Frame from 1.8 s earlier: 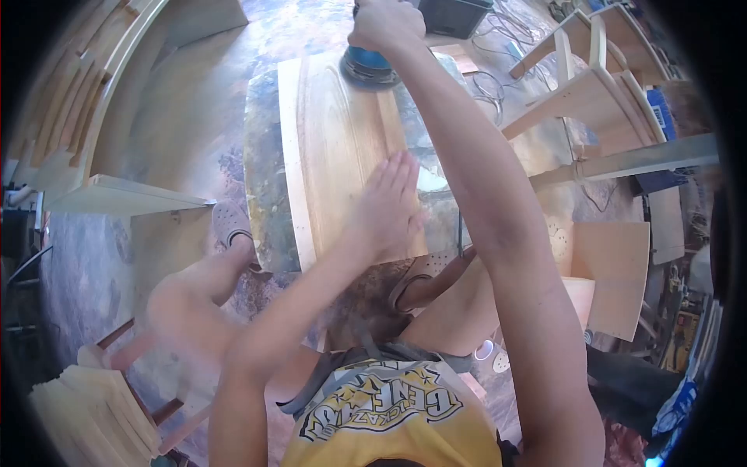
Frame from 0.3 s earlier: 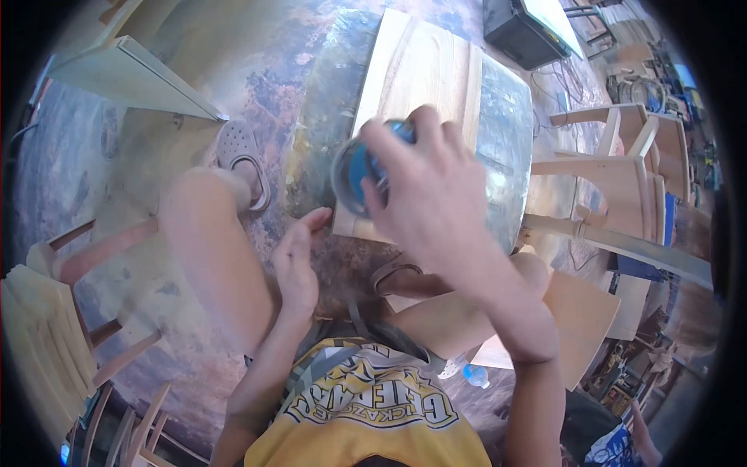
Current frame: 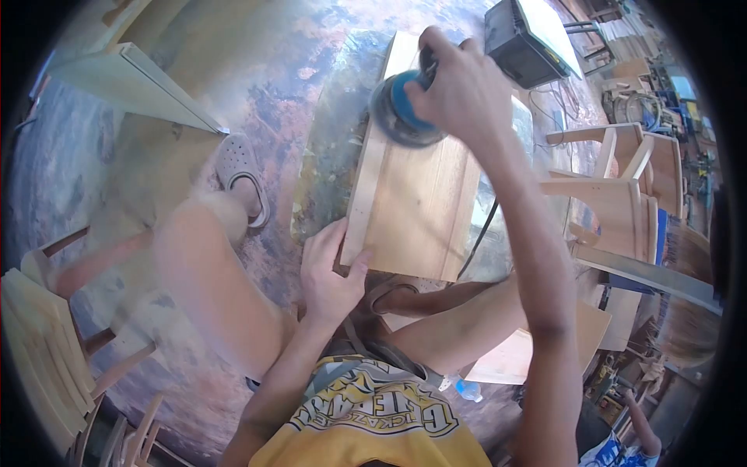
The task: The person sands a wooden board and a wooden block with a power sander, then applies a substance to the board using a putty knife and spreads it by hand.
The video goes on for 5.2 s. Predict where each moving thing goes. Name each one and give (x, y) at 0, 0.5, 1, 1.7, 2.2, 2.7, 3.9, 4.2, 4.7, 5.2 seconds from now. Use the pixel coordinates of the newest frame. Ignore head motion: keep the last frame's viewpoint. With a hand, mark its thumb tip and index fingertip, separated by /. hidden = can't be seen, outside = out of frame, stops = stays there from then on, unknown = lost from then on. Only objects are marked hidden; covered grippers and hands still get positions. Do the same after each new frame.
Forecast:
blue orbital power sander: (409, 103) (480, 86) (516, 252) (573, 274) (623, 209) (544, 167) (504, 203) (558, 174) (584, 198) (594, 174)
curved wooden board: (414, 169) (426, 163) (424, 172) (457, 178) (489, 185) (493, 187) (494, 204) (503, 209) (501, 203) (499, 197)
left hand: (362, 247)/(338, 213) (368, 270)/(336, 247) (347, 249)/(312, 245) (371, 256)/(342, 206) (412, 215)/(401, 166) (431, 208)/(411, 166) (441, 226)/(431, 187) (446, 227)/(436, 177) (441, 225)/(431, 175) (430, 224)/(423, 171)
right hand: (425, 77)/(423, 46) (494, 63)/(504, 46) (525, 248)/(544, 218) (588, 264)/(614, 254) (660, 209)/(681, 149) (577, 148)/(589, 68) (552, 174)/(583, 60) (593, 149)/(614, 97) (618, 171)/(645, 118) (622, 160)/(637, 130)

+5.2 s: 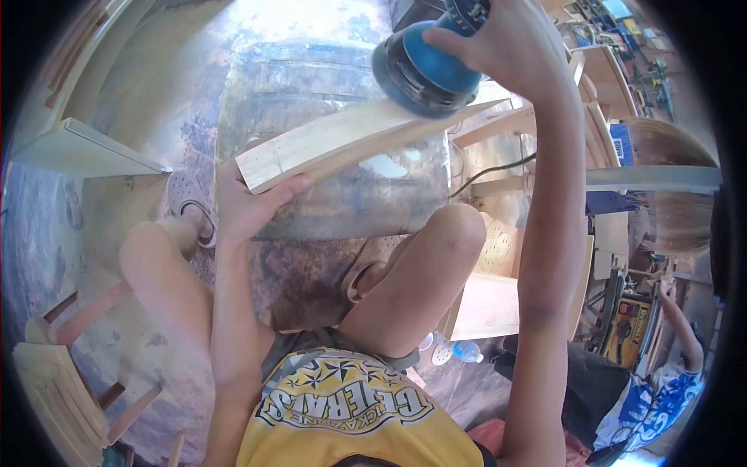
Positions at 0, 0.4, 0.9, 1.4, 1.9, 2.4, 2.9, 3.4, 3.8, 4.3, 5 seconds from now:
blue orbital power sander: (432, 63) (431, 59) (430, 61) (473, 63) (458, 66) (502, 72) (506, 66) (485, 75) (530, 96) (535, 104) (498, 74)
left hand: (306, 178)/(288, 136) (306, 177)/(289, 137) (303, 177)/(283, 139) (296, 184)/(276, 141) (292, 184)/(265, 143) (282, 180)/(257, 141) (285, 180)/(258, 138) (286, 180)/(262, 142) (285, 176)/(258, 142) (293, 175)/(267, 143) (297, 176)/(279, 139)
right hand: (451, 33)/(461, 0) (449, 28)/outside (445, 28)/outside (491, 30)/(502, 4) (483, 29)/(479, 1) (518, 44)/(533, 27) (519, 37)/(535, 18) (516, 38)/(515, 14) (552, 72)/(557, 61) (543, 74)/(563, 55) (502, 45)/(523, 32)

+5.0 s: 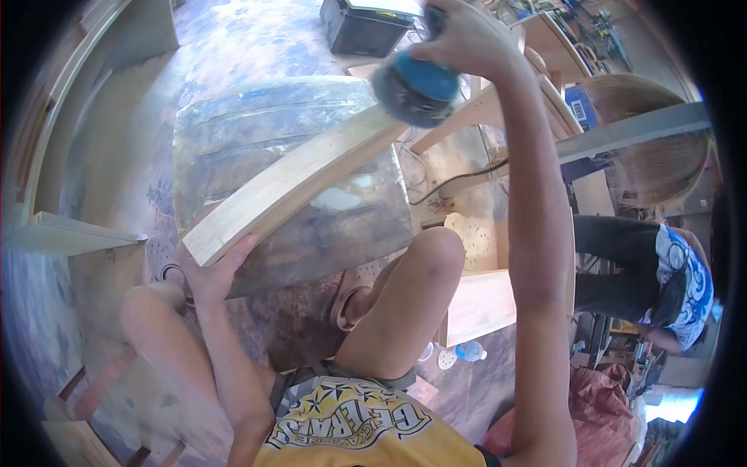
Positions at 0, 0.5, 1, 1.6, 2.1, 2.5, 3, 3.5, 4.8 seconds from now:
blue orbital power sander: (420, 82) (402, 91) (427, 74) (183, 285) (447, 108) (458, 136) (297, 136) (233, 112) (210, 144)
curved wooden board: (306, 173) (299, 181) (293, 180) (348, 142) (296, 192) (275, 251) (280, 229) (279, 218) (283, 229)
left hand: (248, 236)/(224, 204) (246, 238)/(219, 209) (249, 235)/(229, 202) (250, 225)/(231, 204) (239, 258)/(210, 241) (333, 325)/(343, 303) (350, 322)/(355, 300) (266, 323)/(248, 305) (279, 322)/(273, 310)
right hand: (416, 50)/(438, 28) (408, 57)/(424, 29) (425, 44)/(441, 14) (123, 253)/(102, 213) (449, 80)/(458, 36) (461, 109)/(460, 63) (289, 118)/(285, 84) (234, 88)/(232, 71) (209, 118)/(207, 99)

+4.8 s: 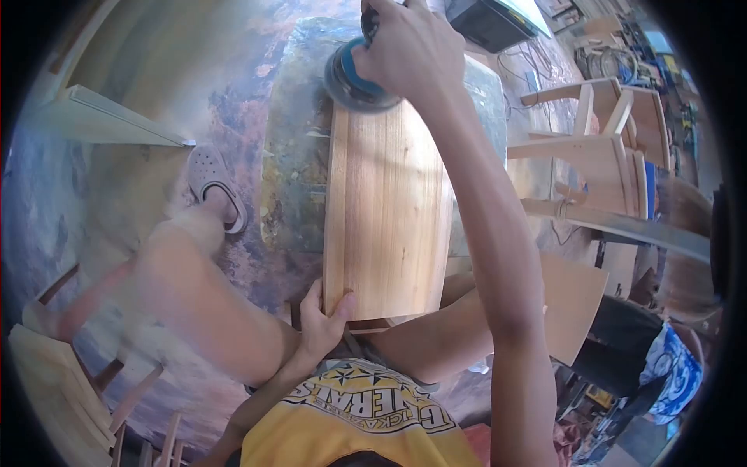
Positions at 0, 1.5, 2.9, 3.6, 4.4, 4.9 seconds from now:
blue orbital power sander: (364, 72) (453, 61) (433, 80) (390, 86) (347, 116) (414, 163)
curved wooden board: (389, 196) (392, 181) (394, 193) (391, 192) (387, 205) (388, 206)
left hand: (353, 295)/(343, 277) (350, 295)/(336, 271) (350, 284)/(324, 259) stops
right hand: (379, 44)/(383, 21) (468, 44)/(479, 19) (445, 56)/(454, 34) (404, 53)/(415, 25) (362, 82)/(376, 46) (420, 135)/(437, 99)

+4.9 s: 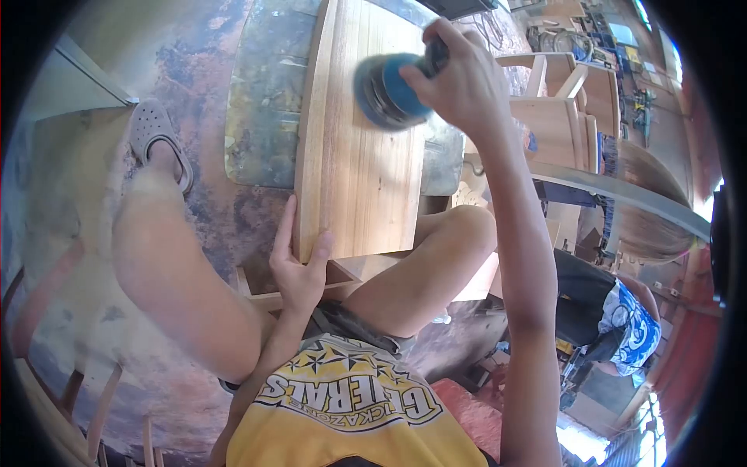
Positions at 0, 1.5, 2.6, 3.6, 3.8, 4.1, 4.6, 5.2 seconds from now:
blue orbital power sander: (398, 89) (401, 24) (386, 37) (355, 93) (345, 123) (334, 164) (340, 169) (341, 168)
curved wooden board: (364, 134) (362, 128) (383, 104) (380, 114) (375, 120) (375, 117) (371, 129) (372, 125)
left hand: (326, 229)/(293, 196) (329, 239)/(293, 200) (341, 206)/(308, 171) (337, 198)/(302, 177) (329, 195)/(304, 171) (327, 196)/(308, 171) (325, 194)/(311, 172) (331, 190)/(310, 167)
right hand: (408, 62)/(427, 33) (418, 2)/outside (395, 21)/outside (367, 80)/(387, 39) (361, 104)/(373, 61) (347, 152)/(364, 105) (365, 157)/(385, 125) (367, 159)/(385, 117)

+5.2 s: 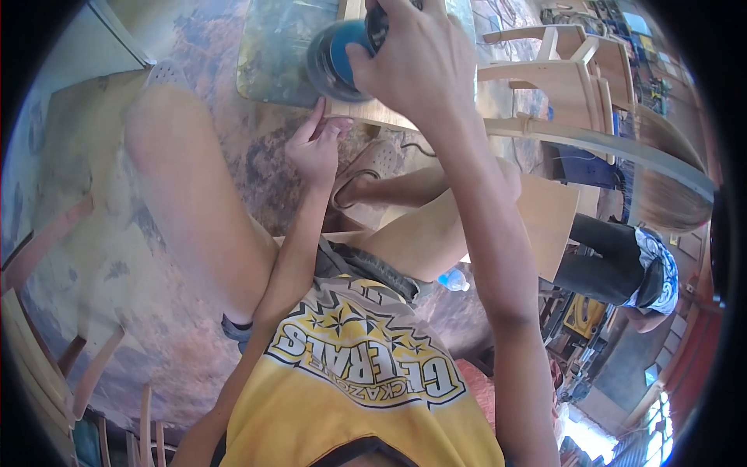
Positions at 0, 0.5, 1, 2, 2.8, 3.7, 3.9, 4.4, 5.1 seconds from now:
blue orbital power sander: (348, 56) (393, 82) (431, 76) (456, 94) (464, 18) (471, 14) (469, 21) (437, 10) (412, 49)
curved wooden board: (383, 53) (381, 42) (386, 55) (392, 51) (394, 48) (395, 42) stops
left hand: (342, 113)/(322, 94) (336, 111)/(319, 92) (337, 108)/(319, 90) (332, 109)/(312, 92) (336, 117)/(310, 101) (334, 118)/(310, 105) (335, 118)/(312, 105) (330, 123)/(311, 101) (352, 114)/(319, 91)
right hand: (373, 47)/(388, 11) (418, 75)/(436, 50) (452, 70)/(468, 48) (473, 84)/(489, 61) (489, 7)/outside (493, 4)/outside (480, 5)/outside outside (424, 37)/(444, 11)

